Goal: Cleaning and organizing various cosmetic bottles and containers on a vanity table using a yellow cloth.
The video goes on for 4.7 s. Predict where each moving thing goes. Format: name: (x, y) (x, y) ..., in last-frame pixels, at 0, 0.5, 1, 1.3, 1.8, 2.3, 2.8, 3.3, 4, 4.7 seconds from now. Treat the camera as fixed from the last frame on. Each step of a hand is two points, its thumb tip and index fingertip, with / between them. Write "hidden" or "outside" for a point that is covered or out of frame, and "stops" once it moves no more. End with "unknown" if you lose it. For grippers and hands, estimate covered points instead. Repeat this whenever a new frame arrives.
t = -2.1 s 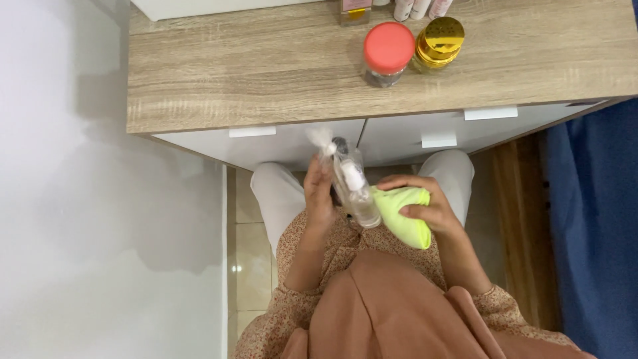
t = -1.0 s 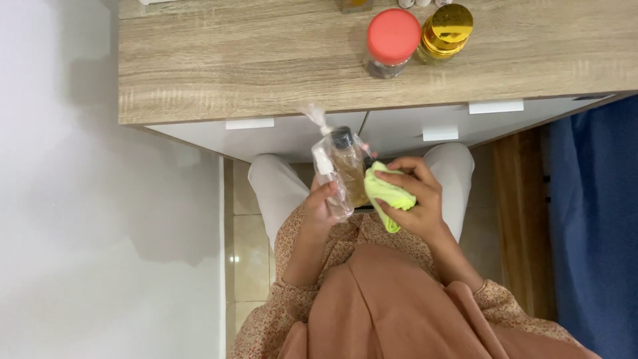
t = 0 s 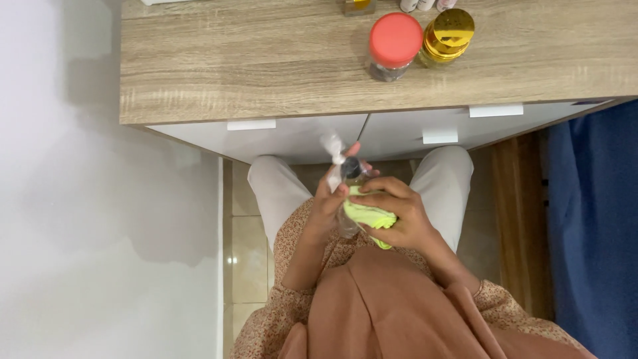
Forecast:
clear plastic bag of small bottles: (349, 185) (318, 186) (306, 183) (284, 133) outside outside outside outside outside outside
yellow cloth: (370, 215) (398, 202) (374, 206) (352, 136) (330, 123) (326, 121) (328, 118) (327, 118) (350, 140) (420, 200)
clear jar with red lid: (395, 46) (395, 46) (395, 46) (395, 46) (395, 46) (395, 46) (395, 46) (395, 46) (400, 48) (360, 164)
left hand: (346, 187)/(359, 149) (267, 174)/(287, 158) (277, 182)/(270, 158) (298, 144)/(270, 105) outside outside outside outside (403, 75)/(409, 4) (380, 195)/(357, 138)
right hand: (365, 225)/(354, 199) (394, 203)/(398, 177) (369, 216)/(366, 192) (348, 146)/(340, 118) (331, 138)/(319, 110) (327, 134)/(316, 105) (328, 131)/(317, 103) (328, 131)/(318, 103) (348, 154)/(343, 127) (414, 208)/(414, 172)

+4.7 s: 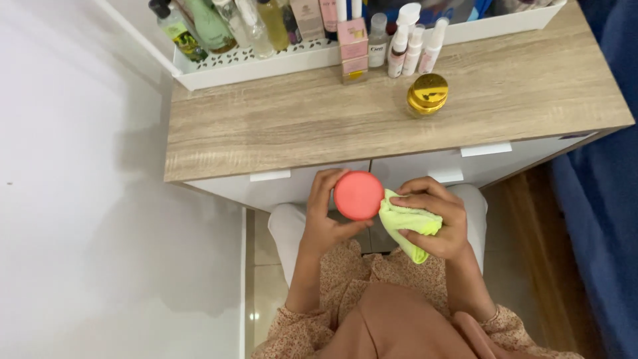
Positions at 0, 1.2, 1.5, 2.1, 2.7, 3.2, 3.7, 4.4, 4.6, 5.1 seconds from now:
yellow cloth: (407, 223) (399, 229) (382, 251) (396, 237) (405, 229) (391, 249) (404, 230) (386, 239) (372, 251) (378, 194)
clear jar with red lid: (358, 196) (363, 213) (352, 213) (363, 214) (366, 222) (358, 215) (362, 214) (355, 205) (344, 208) (335, 202)
left hand: (373, 221)/(347, 172) (348, 220)/(347, 186) (325, 213)/(340, 192) (346, 214)/(353, 191) (353, 226)/(358, 195) (331, 205)/(344, 189) (340, 213)/(357, 193) (349, 222)/(338, 201) (326, 219)/(331, 199) (324, 213)/(321, 194)
right hand: (403, 231)/(398, 199) (393, 232)/(391, 203) (376, 260)/(369, 234) (392, 244)/(387, 215) (400, 233)/(399, 204) (390, 259)/(380, 233) (400, 233)/(396, 206) (381, 242)/(380, 217) (370, 259)/(361, 234) (368, 199)/(370, 177)

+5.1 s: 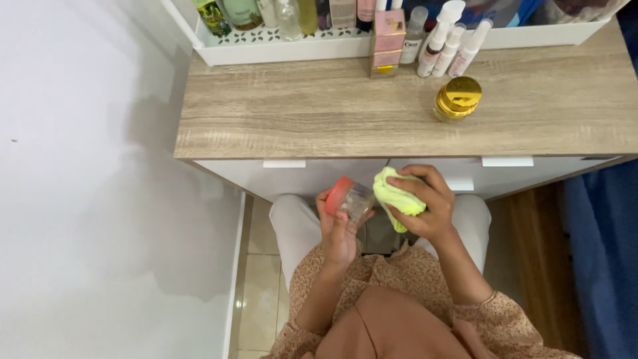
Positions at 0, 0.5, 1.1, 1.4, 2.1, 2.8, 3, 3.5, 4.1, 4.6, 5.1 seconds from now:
yellow cloth: (397, 196) (378, 151) (375, 149) (373, 149) (375, 154) (440, 212) (451, 220) (419, 242) (412, 261) (412, 250) (426, 245)
clear jar with red lid: (349, 200) (256, 61) (255, 19) (257, 18) (261, 26) (261, 26) (261, 26) (261, 26) hidden hidden hidden
jar with gold lid: (458, 99) (458, 99) (458, 99) (458, 99) (458, 99) (443, 114) (416, 151) (377, 219) (378, 221) (376, 219) (382, 219)
left hand: (339, 210)/(336, 190) (280, 72)/(234, 40) (272, 33)/(239, 2) (269, 29)/(243, 5) (326, 34)/(316, 13) (459, 138)/(449, 91) (436, 182)/(414, 131) (391, 238)/(379, 196) (391, 242)/(378, 199) (385, 244)/(370, 201) (377, 237)/(376, 200)
right hand: (385, 200)/(392, 178) (367, 151)/(367, 126) (367, 152)/(367, 125) (366, 152)/(367, 124) (371, 160)/(372, 136) (435, 210)/(446, 188) (453, 221)/(457, 194) (414, 241)/(407, 214) (407, 264)/(397, 236) (411, 255)/(405, 224) (424, 245)/(415, 216)

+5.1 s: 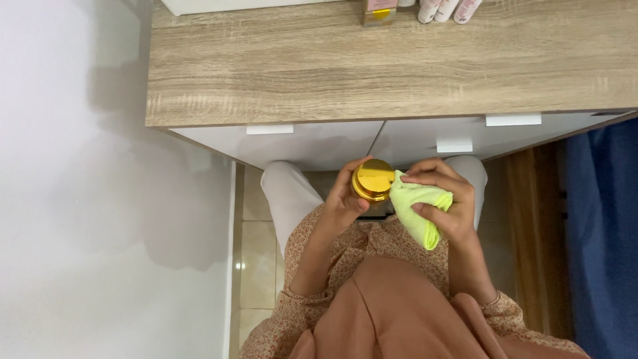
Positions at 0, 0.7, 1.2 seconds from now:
yellow cloth: (419, 208) (420, 209) (406, 214)
right hand: (416, 209)/(408, 178) (420, 211)/(409, 178) (404, 216)/(395, 186)

